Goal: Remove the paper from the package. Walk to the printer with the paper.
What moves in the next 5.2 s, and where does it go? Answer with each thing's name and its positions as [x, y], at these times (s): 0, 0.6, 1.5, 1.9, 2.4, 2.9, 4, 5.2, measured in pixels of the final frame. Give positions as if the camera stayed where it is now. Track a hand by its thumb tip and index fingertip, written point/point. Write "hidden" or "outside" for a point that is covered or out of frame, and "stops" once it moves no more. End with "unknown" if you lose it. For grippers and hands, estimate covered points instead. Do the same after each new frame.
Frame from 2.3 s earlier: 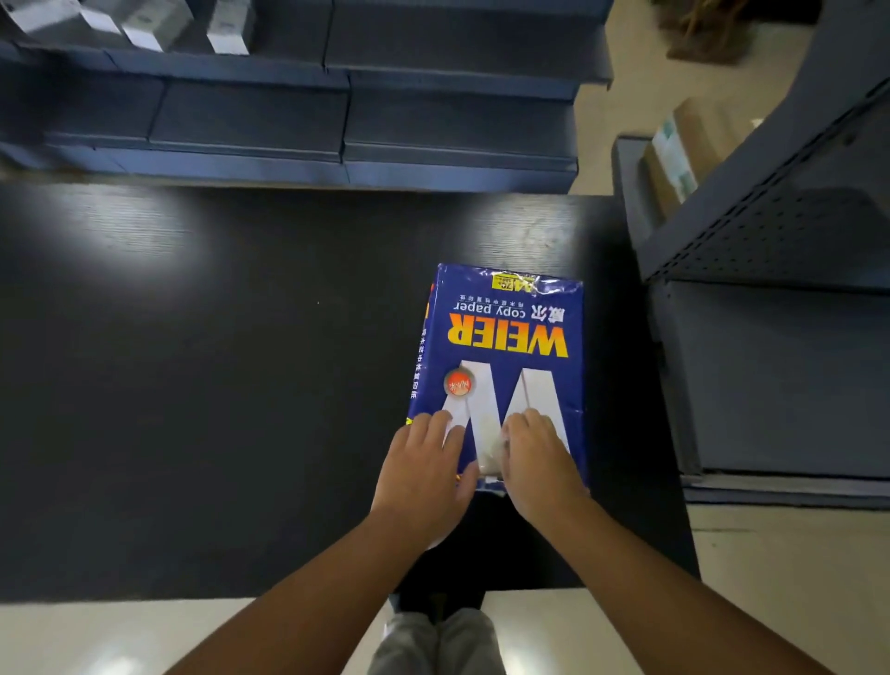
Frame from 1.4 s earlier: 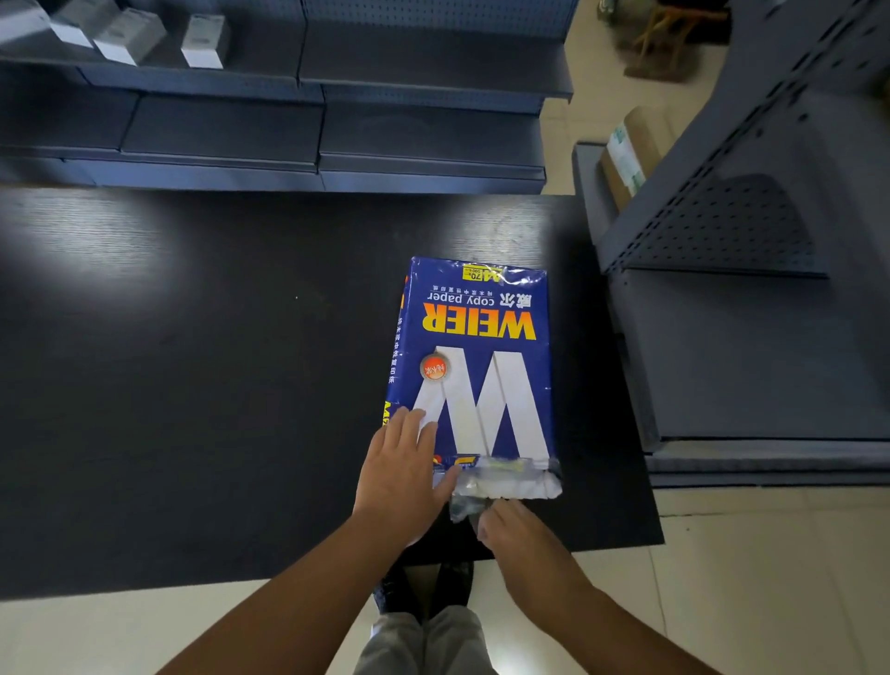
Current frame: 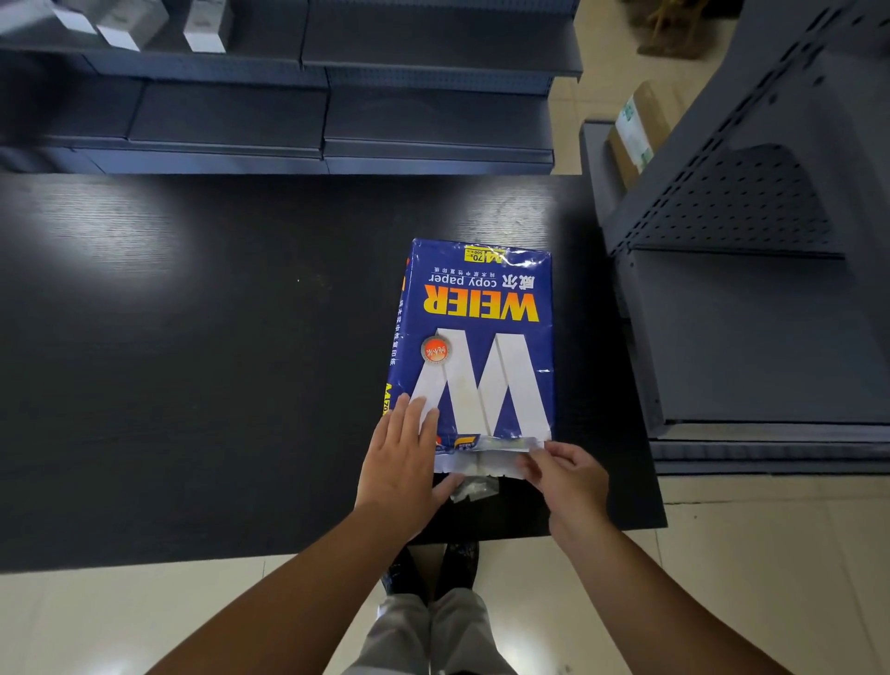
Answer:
stack of white paper: [487, 463] [473, 508] outside outside hidden outside outside outside
left hand: [466, 468]/[434, 405] [406, 483]/[385, 447] outside outside unknown
right hand: [531, 446]/[538, 444] [541, 554]/[539, 541] outside outside outside outside outside outside

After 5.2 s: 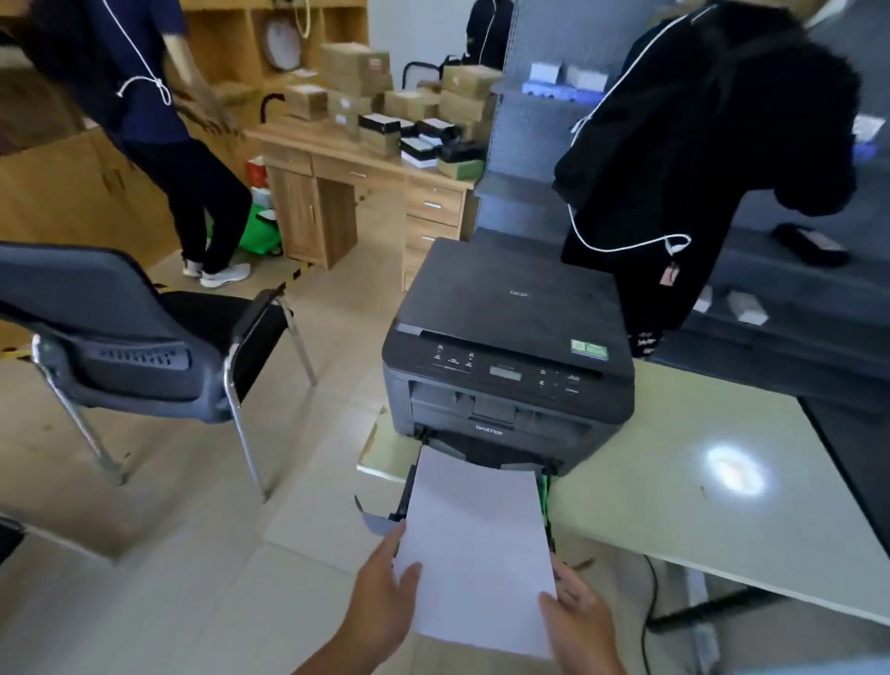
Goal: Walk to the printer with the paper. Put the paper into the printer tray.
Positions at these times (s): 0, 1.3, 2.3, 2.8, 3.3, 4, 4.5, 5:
stack of white paper: [477, 548] [486, 513] [485, 502] [488, 486] [485, 480] stops
left hand: [414, 565]/[410, 529] [437, 519]/[434, 483] [438, 506]/[433, 476] [424, 488]/[429, 496] [435, 481]/[421, 483] [431, 488]/[428, 467] [424, 477]/[425, 464] [429, 482]/[425, 468]
right hand: [549, 611]/[533, 568] [547, 563]/[545, 523] [550, 546]/[537, 509] [542, 509]/[537, 480] [536, 500]/[546, 487] [535, 505]/[538, 482] [539, 495]/[561, 478] [515, 516]/[544, 511]

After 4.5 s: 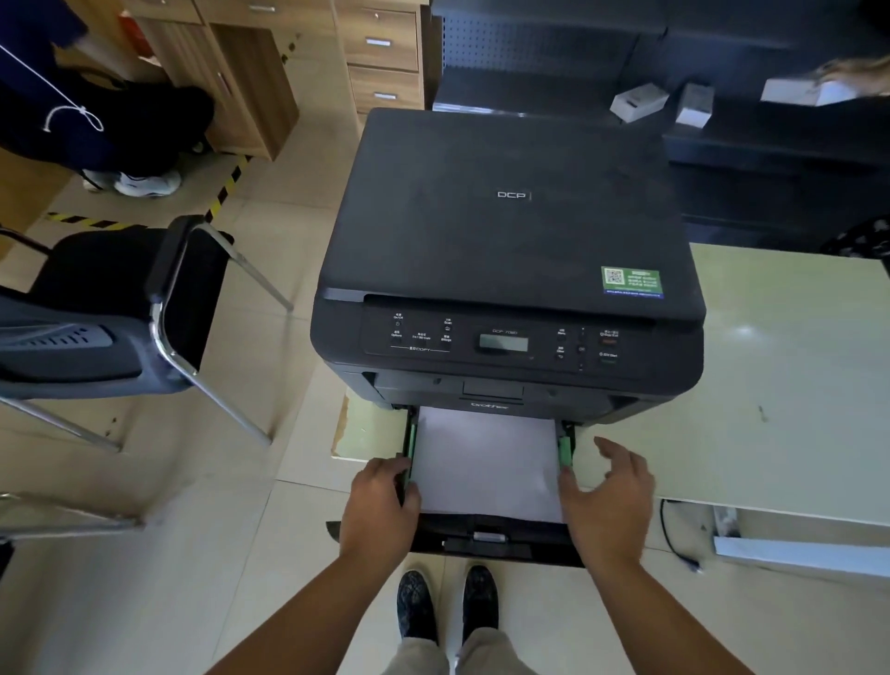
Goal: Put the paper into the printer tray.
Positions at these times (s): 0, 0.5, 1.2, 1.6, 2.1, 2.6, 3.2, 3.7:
black printer paper tray with green guides: [487, 491] [487, 491] [487, 491] [487, 491] [487, 491] [490, 503] [488, 475] [483, 421]
left hand: [411, 481]/[411, 459] [419, 484]/[412, 460] [424, 478]/[418, 450] [427, 473]/[414, 445] [430, 491]/[421, 455] [445, 572]/[435, 562] [459, 575]/[453, 536] [440, 466]/[439, 412]
right hand: [562, 473]/[590, 447] [534, 497]/[568, 481] [559, 477]/[572, 485] [560, 478]/[565, 486] [556, 478]/[566, 478] [547, 579]/[564, 599] [545, 573]/[537, 544] [522, 469]/[539, 423]

